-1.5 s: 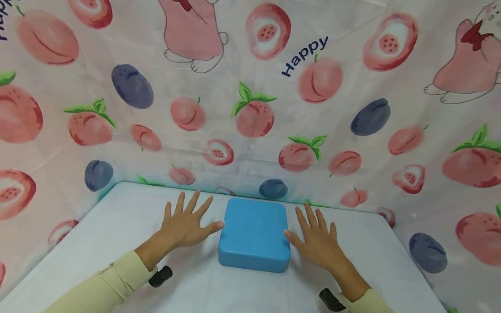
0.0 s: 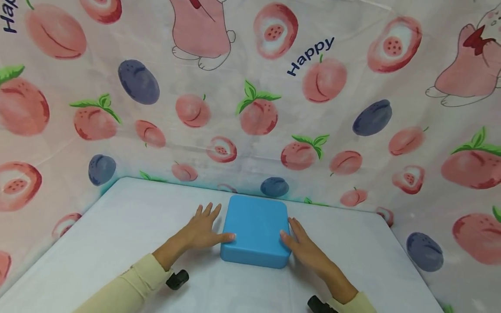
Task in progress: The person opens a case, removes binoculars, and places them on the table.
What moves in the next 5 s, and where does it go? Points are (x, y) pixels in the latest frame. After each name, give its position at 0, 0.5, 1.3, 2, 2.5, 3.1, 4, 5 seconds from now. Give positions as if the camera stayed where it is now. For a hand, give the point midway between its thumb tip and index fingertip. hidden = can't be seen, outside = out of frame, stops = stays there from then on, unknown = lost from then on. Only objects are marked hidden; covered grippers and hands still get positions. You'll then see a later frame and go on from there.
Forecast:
blue square case lid: (256, 225) (256, 225) (256, 225) (258, 226) (258, 225) (259, 226) (255, 219) (226, 216)
left hand: (229, 220) (231, 221) (231, 220) (232, 221) (234, 219) (235, 218) (229, 211) (199, 207)
right hand: (286, 223) (287, 227) (289, 228) (290, 230) (289, 231) (288, 232) (285, 218) (259, 216)

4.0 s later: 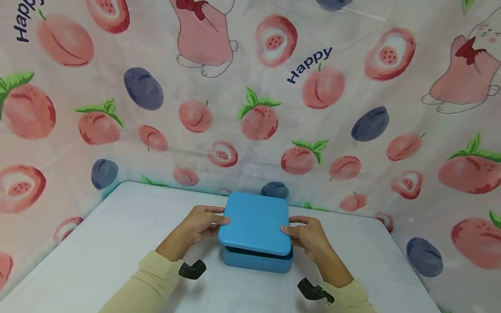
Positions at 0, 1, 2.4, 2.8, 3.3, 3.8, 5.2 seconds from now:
blue square case lid: (256, 223) (226, 219) (187, 217) (178, 216) (169, 217) (164, 224) (162, 230)
left hand: (230, 215) (200, 211) (160, 208) (152, 208) (143, 210) (139, 216) (135, 222)
right hand: (285, 222) (260, 219) (222, 216) (213, 216) (203, 217) (197, 223) (196, 227)

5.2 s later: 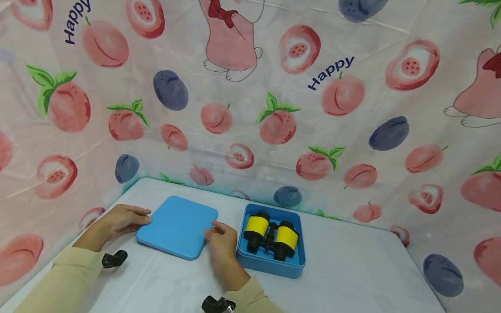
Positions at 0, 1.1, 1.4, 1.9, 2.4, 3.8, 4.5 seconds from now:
left hand: (153, 216) (223, 214) (241, 220) (245, 223) stops
right hand: (210, 225) (257, 219) (270, 220) (269, 227) (266, 233) (266, 232) (268, 228)

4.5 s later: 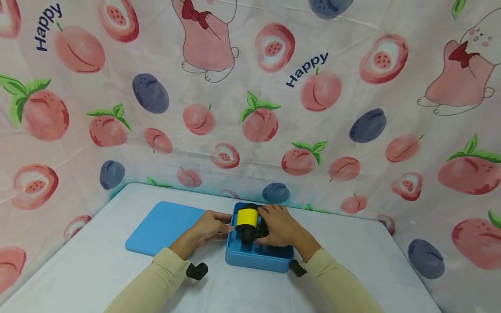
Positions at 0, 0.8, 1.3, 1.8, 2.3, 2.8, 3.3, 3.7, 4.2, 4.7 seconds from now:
yellow and black binoculars: (261, 226) (269, 224) (277, 224) (285, 224) (292, 226) (302, 227) (307, 227) (311, 227) (317, 228) (322, 228)
right hand: (256, 225) (266, 223) (274, 222) (282, 223) (290, 225) (298, 225) (304, 225) (308, 225) (313, 226) (318, 225)

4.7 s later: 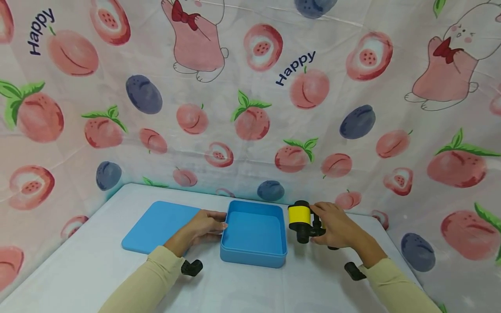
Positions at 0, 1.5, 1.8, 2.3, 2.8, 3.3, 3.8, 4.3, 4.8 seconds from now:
yellow and black binoculars: (314, 223) (322, 226) (322, 228) (322, 230) (322, 233) (322, 234) (323, 237) (323, 239) (323, 242)
right hand: (311, 221) (319, 225) (319, 226) (318, 229) (318, 231) (319, 232) (319, 235) unknown

